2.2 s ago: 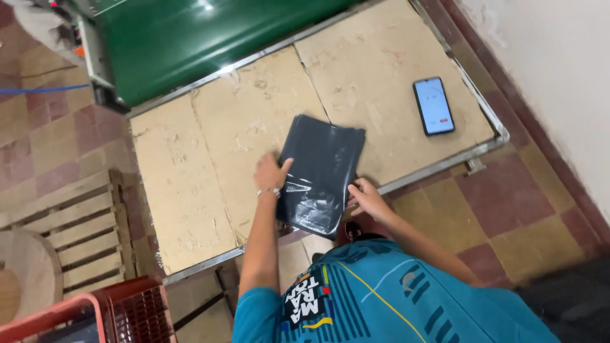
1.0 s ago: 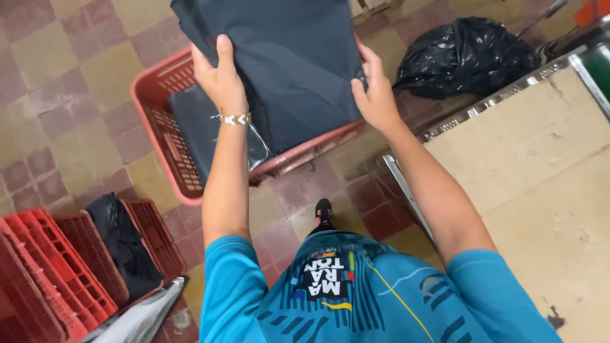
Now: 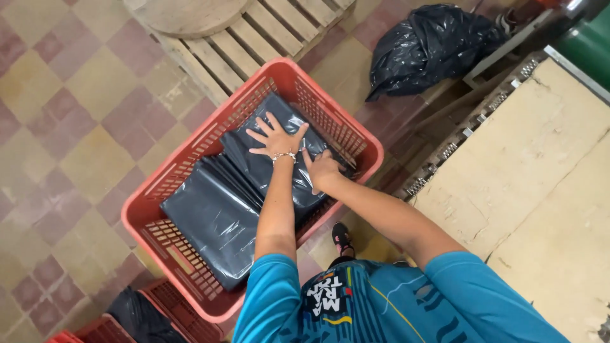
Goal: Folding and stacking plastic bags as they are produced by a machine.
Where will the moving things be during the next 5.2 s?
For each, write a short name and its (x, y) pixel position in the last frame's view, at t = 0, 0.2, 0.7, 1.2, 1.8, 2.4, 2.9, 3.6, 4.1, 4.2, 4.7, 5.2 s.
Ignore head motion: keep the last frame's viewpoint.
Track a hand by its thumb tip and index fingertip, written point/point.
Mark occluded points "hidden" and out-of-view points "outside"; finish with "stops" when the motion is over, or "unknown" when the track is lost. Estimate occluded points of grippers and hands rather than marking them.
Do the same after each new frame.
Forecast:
left hand: (306, 127)/(269, 115) (309, 126)/(270, 115) (292, 117)/(278, 111) (560, 274)/(570, 262) (595, 272)/(607, 264) (592, 256)/(591, 250) (594, 252)/(598, 247) outside outside outside outside outside
right hand: (315, 195)/(304, 151) (311, 193)/(306, 154) (421, 234)/(418, 208) outside outside outside outside outside outside outside outside outside

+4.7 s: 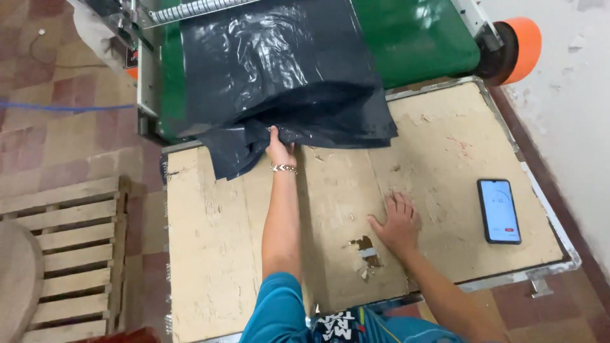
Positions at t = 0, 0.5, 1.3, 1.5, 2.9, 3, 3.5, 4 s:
black plastic bag bundle: (281, 81) (317, 190) (343, 244) (345, 254) outside outside (329, 215) (320, 191)
left hand: (274, 124)/(278, 133) (302, 279)/(311, 281) (380, 315)/(375, 317) outside outside outside (160, 174)/(179, 160) (239, 281)/(220, 290)
right hand: (371, 218)/(388, 198) (445, 189)/(414, 185) (458, 271)/(443, 275) (458, 271)/(440, 282) outside outside (486, 109)/(437, 113) (452, 245)/(469, 250)

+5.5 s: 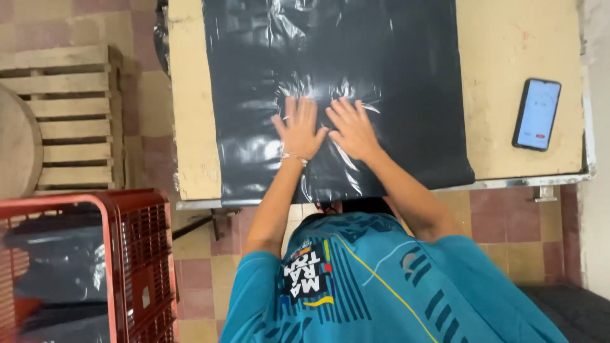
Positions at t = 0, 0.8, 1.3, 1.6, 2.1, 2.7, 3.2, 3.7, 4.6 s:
black plastic bag bundle: (335, 91) (330, 77) (337, 68) (331, 87) (334, 98) (339, 108) (341, 67) (342, 98) (341, 96)
left hand: (326, 130)/(313, 102) (332, 63)/(320, 45) outside/(293, 14) (218, 42)/(228, 43) (311, 55)/(298, 26) (244, 50)/(242, 32) (223, 21)/(218, 18) (248, 142)/(249, 148) (276, 123)/(248, 106)
right hand: (328, 133)/(326, 108) outside outside (445, 36)/(436, 40) (337, 61)/(337, 35) (417, 21)/(408, 12) outside (437, 125)/(434, 133) (383, 102)/(407, 75)

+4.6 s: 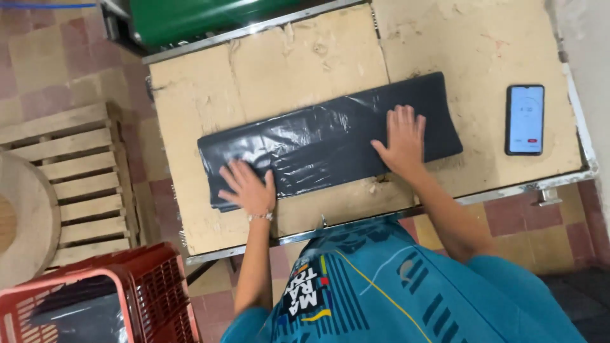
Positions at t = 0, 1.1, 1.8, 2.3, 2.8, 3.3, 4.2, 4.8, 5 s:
black plastic bag bundle: (329, 141) (334, 172) (377, 145) (377, 150) (395, 179) (280, 270) outside (82, 339) (82, 339)
left hand: (270, 173)/(241, 162) (310, 239)/(299, 233) (314, 159)/(310, 164) (343, 132)/(327, 118) (362, 211)/(351, 205) (254, 338)/(244, 340) outside (70, 324)/(41, 330) (74, 323)/(44, 328)
right hand: (371, 139)/(389, 109) (310, 235)/(305, 213) (376, 196)/(372, 192) (415, 177)/(421, 171) (415, 157)/(417, 130) (305, 226)/(282, 196) (50, 331)/(45, 317) (128, 341)/(100, 320) (135, 338)/(106, 316)

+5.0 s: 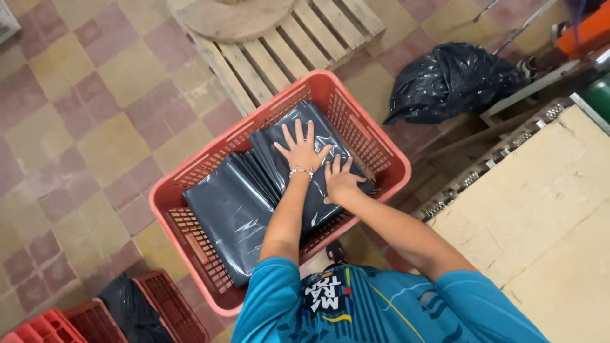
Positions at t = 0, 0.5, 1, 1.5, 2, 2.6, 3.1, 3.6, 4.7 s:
left hand: (330, 147)/(311, 123) (334, 147)/(314, 126) (381, 185)/(380, 160) outside outside (604, 284)/(595, 276) outside outside outside
right hand: (326, 203)/(328, 165) (303, 237)/(312, 226) (483, 276)/(473, 264) outside outside outside outside outside outside

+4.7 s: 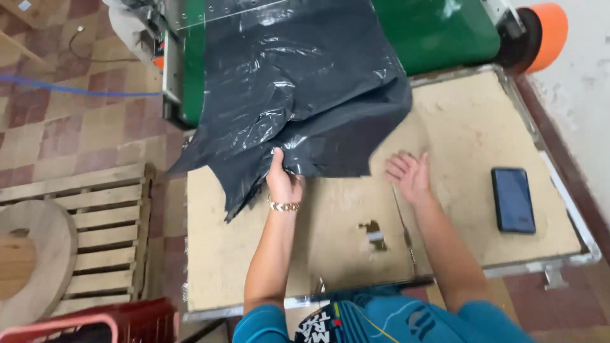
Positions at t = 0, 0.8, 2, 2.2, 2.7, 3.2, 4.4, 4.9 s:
black plastic bag bundle: (295, 100) (312, 205) (315, 211) (311, 215) (320, 296) (331, 189) (336, 197) (332, 200)
left hand: (279, 144)/(284, 148) (317, 261)/(299, 254) (221, 311)/(208, 319) (222, 300)/(225, 308) outside (152, 171)/(170, 154) (225, 274)/(224, 281) (301, 277)/(286, 261)
right hand: (426, 151)/(400, 150) (421, 249)/(433, 232) (429, 289)/(440, 269) (423, 295)/(426, 262) (546, 315)/(543, 307) (471, 112)/(466, 87) (472, 244)/(478, 232) (351, 282)/(346, 260)

